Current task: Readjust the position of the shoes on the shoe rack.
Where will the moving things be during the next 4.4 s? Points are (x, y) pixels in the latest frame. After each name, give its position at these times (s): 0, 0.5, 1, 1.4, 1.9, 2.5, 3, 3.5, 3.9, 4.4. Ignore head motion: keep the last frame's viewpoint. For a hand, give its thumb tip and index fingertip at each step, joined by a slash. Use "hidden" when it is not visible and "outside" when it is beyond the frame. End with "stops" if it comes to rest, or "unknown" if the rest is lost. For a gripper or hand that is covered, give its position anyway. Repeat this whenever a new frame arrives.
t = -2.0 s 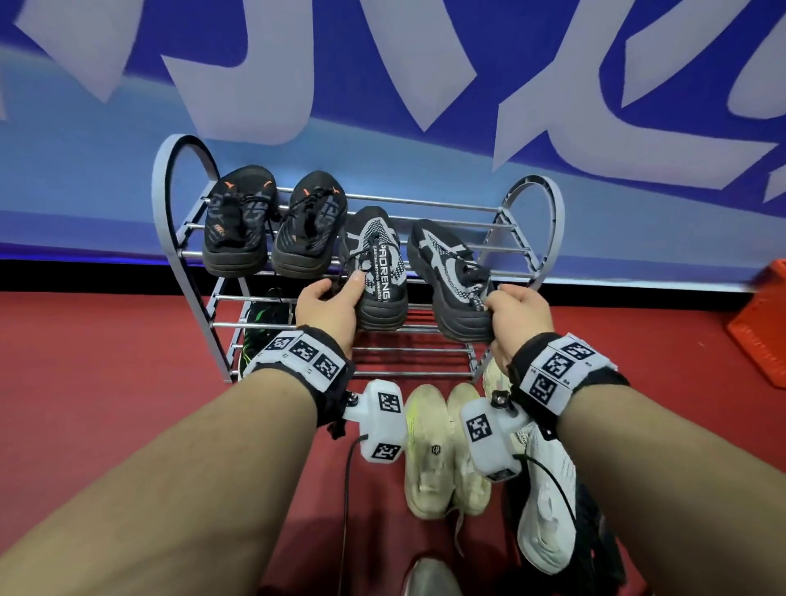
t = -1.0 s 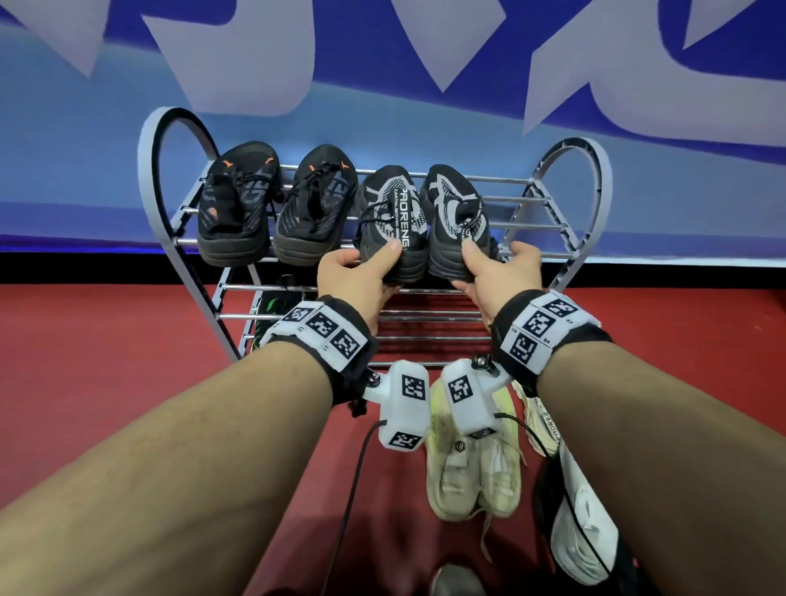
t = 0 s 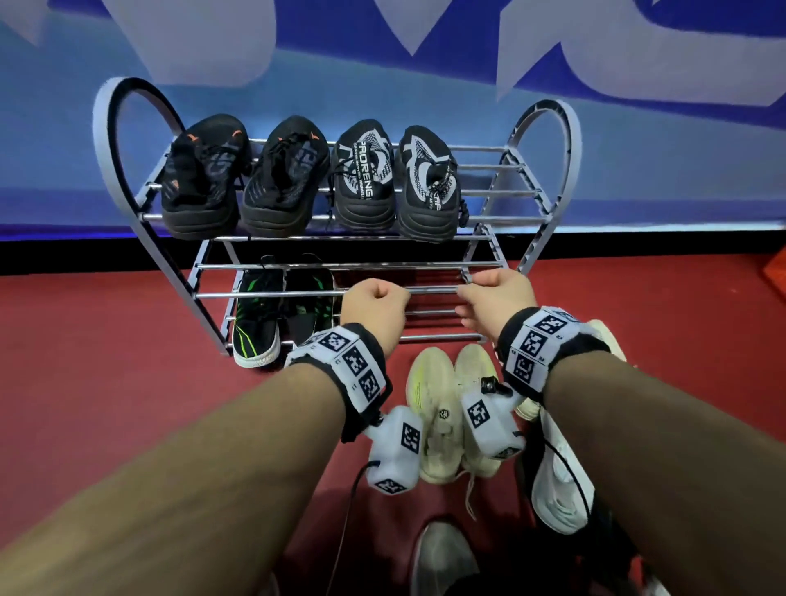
beige sneaker with lime stripe: (434, 414) (434, 414) (435, 403) (434, 401) (427, 402) (370, 411) (276, 377) (221, 330) (229, 318) (238, 300)
beige sneaker with lime stripe: (476, 399) (476, 399) (472, 388) (475, 395) (463, 395) (393, 389) (303, 355) (262, 308) (275, 301) (283, 288)
left hand: (404, 291)/(401, 296) (418, 373)/(417, 377) (427, 428)/(427, 418) (434, 438)/(436, 424) (433, 423)/(416, 425) (386, 427)/(374, 437) (287, 401)/(278, 402) (202, 345)/(203, 363) (222, 333)/(226, 334) (241, 338)/(236, 321)
right hand: (457, 286)/(469, 278) (473, 387)/(482, 378) (479, 419)/(494, 418) (478, 426)/(495, 428) (452, 433)/(482, 416) (404, 426)/(411, 398) (357, 386)/(345, 373) (305, 341)/(286, 327) (307, 338)/(299, 322) (306, 315)/(304, 314)

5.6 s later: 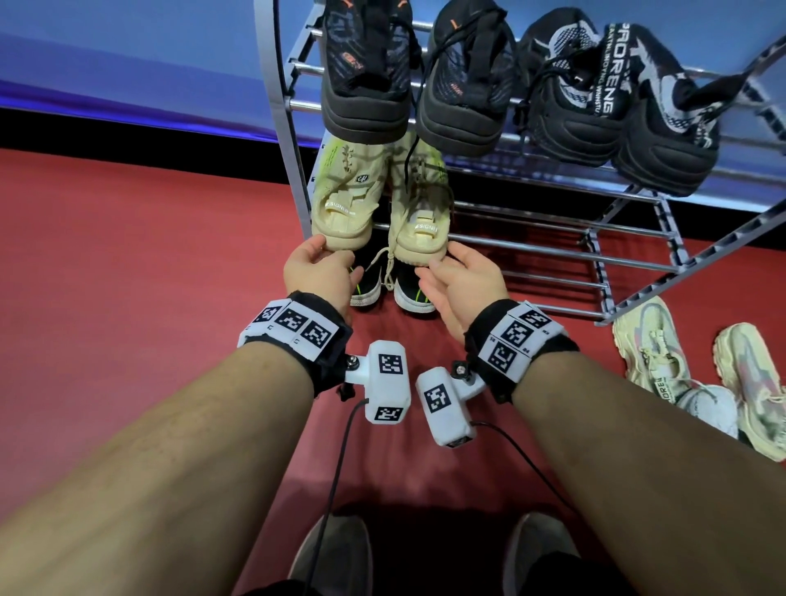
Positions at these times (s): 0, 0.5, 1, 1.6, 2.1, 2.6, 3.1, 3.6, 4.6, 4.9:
white knit sneaker: (710, 410) (710, 410) (710, 410) (726, 433) (608, 380) (583, 369) stops
black sneaker with red heel tab: hidden hidden hidden outside outside outside (721, 477) (710, 458) (720, 447) (562, 407)
black sneaker with red heel tab: (780, 480) (780, 480) (780, 480) (780, 480) (780, 480) (751, 468) (725, 458) (722, 452) (677, 394) (582, 401)
left hand: (350, 261)/(328, 244) (433, 311)/(429, 303) (551, 348)/(559, 343) (613, 384)/(624, 381) (609, 398)/(617, 394) (604, 417)/(615, 414) (606, 417)/(620, 416) (579, 419)/(592, 419) (602, 410)/(568, 388) (522, 408)/(481, 396)
right hand: (430, 267)/(442, 249) (510, 308)/(512, 291) (616, 366)/(617, 348) (688, 434)/(742, 445) (630, 389)/(655, 394) unknown

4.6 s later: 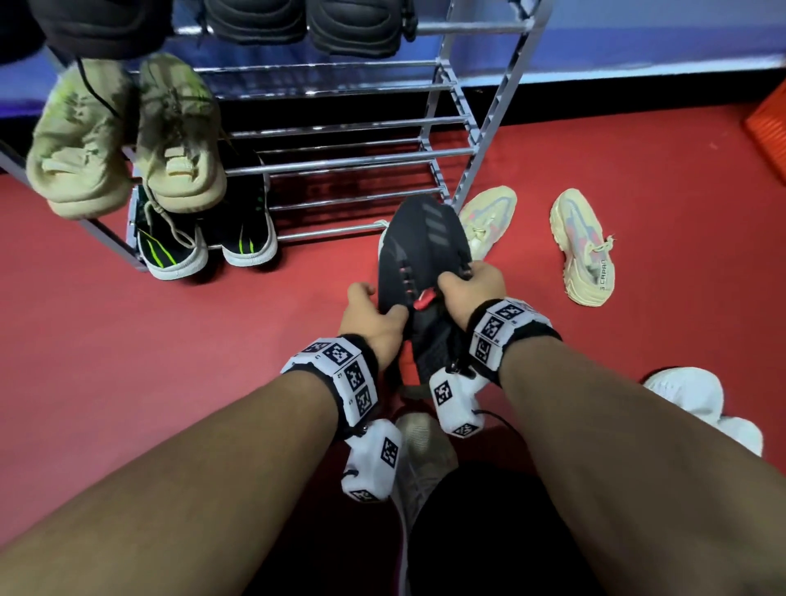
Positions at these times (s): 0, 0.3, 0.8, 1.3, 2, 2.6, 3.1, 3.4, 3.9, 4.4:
black sneaker with red heel tab: (418, 295) (337, 312) (326, 308) (308, 273) (302, 246) (311, 237) (305, 218) stops
black sneaker with red heel tab: (454, 264) (397, 301) (389, 307) (385, 261) (367, 239) (371, 229) (371, 213) stops
left hand: (411, 302)/(385, 293) (355, 325)/(332, 328) (315, 310)/(316, 322) (309, 286)/(300, 283) (312, 275)/(307, 285) (300, 272)/(298, 277) (312, 260)/(308, 243) (331, 245)/(318, 244) (376, 267)/(372, 257) (390, 262)/(388, 253)
right hand: (446, 277)/(447, 285) (421, 289)/(439, 291) (404, 336)/(414, 333) (396, 289)/(398, 288) (386, 285)/(382, 289) (394, 262)/(404, 258) (391, 233)/(405, 231) (393, 248)/(404, 232) (442, 262)/(450, 249) (446, 276)/(455, 249)

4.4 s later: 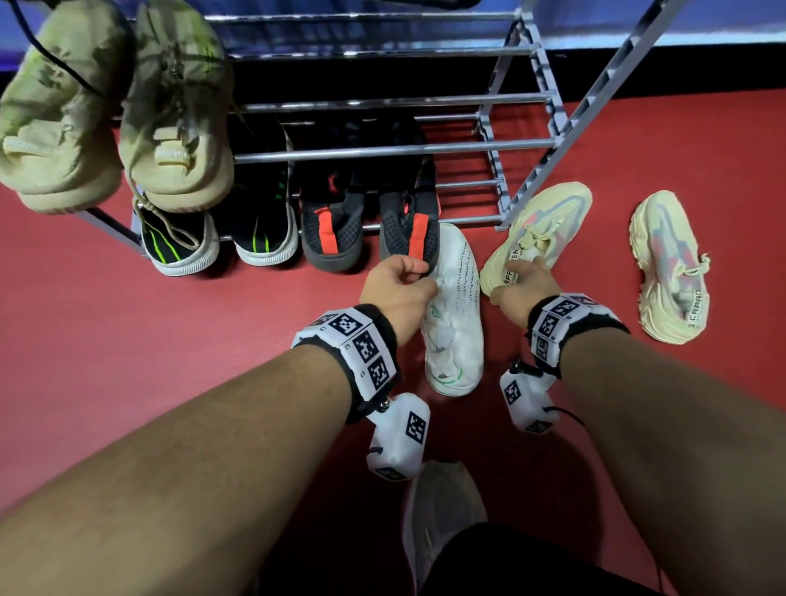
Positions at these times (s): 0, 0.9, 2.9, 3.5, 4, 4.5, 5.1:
cream and pink chunky sneaker: (537, 238) (515, 272) (527, 298) (470, 300) (457, 277) (361, 231) (272, 169)
cream and pink chunky sneaker: (669, 267) (669, 267) hidden (522, 328) (522, 310) (480, 243) (378, 186)
left hand: (429, 280)/(428, 270) (470, 304)/(470, 297) (505, 336)/(497, 328) (456, 351)/(440, 339) (435, 343)/(419, 329) (336, 351)/(328, 319) (255, 217)/(258, 229)
right hand: (494, 295)/(508, 261) (520, 264)/(536, 262) unknown

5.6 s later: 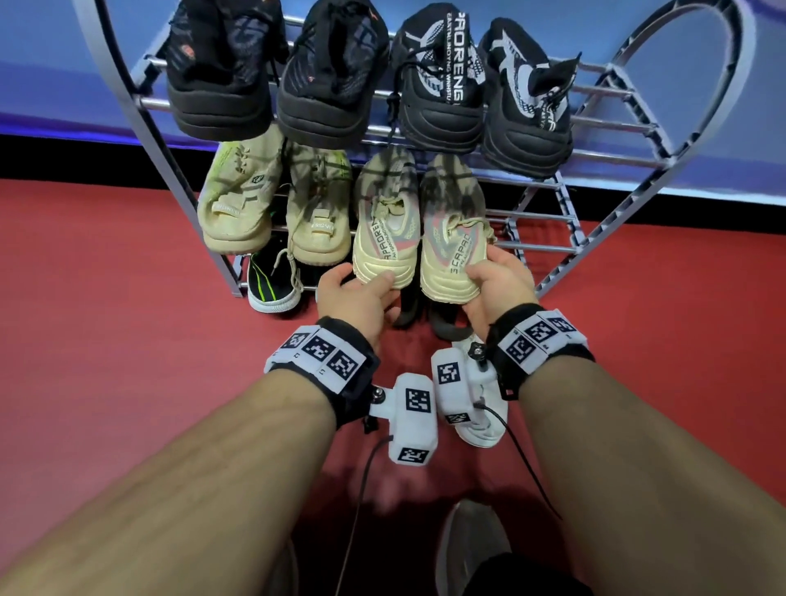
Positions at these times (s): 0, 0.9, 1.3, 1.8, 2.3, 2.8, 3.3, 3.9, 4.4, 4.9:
white knit sneaker: (481, 399) (481, 399) (481, 399) (481, 399) (481, 399) (481, 399) (481, 399) (481, 399) (481, 399) (492, 366)
cream and pink chunky sneaker: (452, 230) (451, 211) stops
white knit sneaker: (785, 561) (785, 561) (785, 561) (785, 561) (785, 561) (785, 561) outside outside (766, 517) (697, 470)
white sneaker with black lettering: outside outside outside outside outside outside outside outside outside (687, 496)
left hand: (390, 276)/(361, 267) (396, 283)/(397, 268) (439, 332)/(446, 331) (514, 354)/(519, 353) outside outside outside (728, 578)/(737, 582) (660, 516)/(659, 510) (552, 460)/(536, 443)
right hand: (459, 279)/(472, 252) (491, 269)/(498, 267) (511, 327)/(521, 325) (544, 341)/(549, 331) outside outside outside outside (662, 543)/(675, 563) (604, 536)/(630, 509)

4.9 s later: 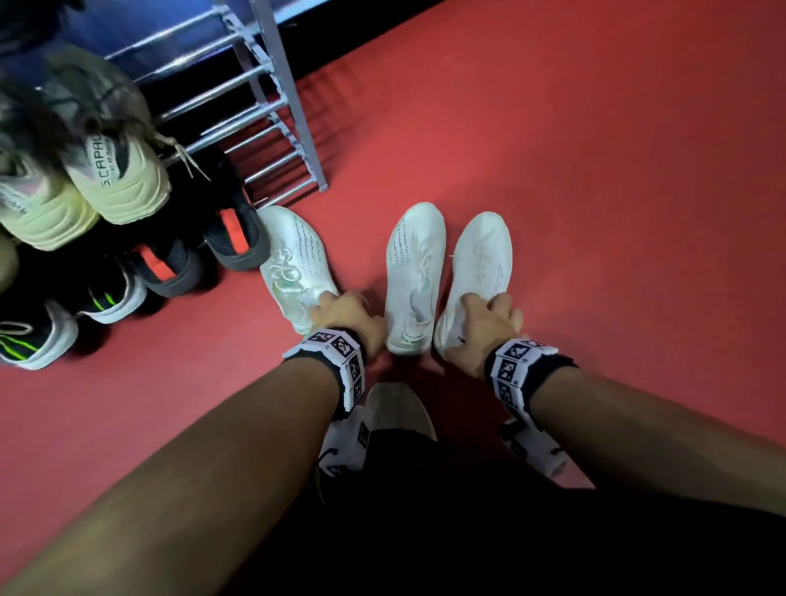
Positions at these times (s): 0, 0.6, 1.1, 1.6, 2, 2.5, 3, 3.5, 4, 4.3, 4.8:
white knit sneaker: (296, 269) (300, 269) (340, 256) (450, 244) (487, 272) (429, 263) (413, 281) (408, 285) (383, 247) (353, 200) (286, 154)
white knit sneaker: (415, 279) (415, 279) (415, 279) (415, 279) (414, 260) (366, 260) (348, 271) (346, 279) (278, 267) (199, 238) (119, 193)
left hand: (375, 318)/(366, 310) (342, 316)/(331, 307) (410, 280)/(394, 266) (465, 318)/(476, 297) (441, 346)/(426, 315) (373, 288)/(369, 286) (379, 316)/(362, 321) (354, 310)/(341, 308) (309, 289)/(307, 298) (247, 278)/(247, 298) (173, 229)/(180, 257)
right hand: (448, 348)/(464, 311) (429, 358)/(425, 306) (441, 305)/(438, 279) (461, 268)/(466, 295) (509, 298)/(503, 313) (457, 287)/(454, 299) (380, 335)/(403, 329) (414, 324)/(423, 326) (405, 286)/(410, 248) (385, 256)/(384, 212) (324, 192)/(310, 142)

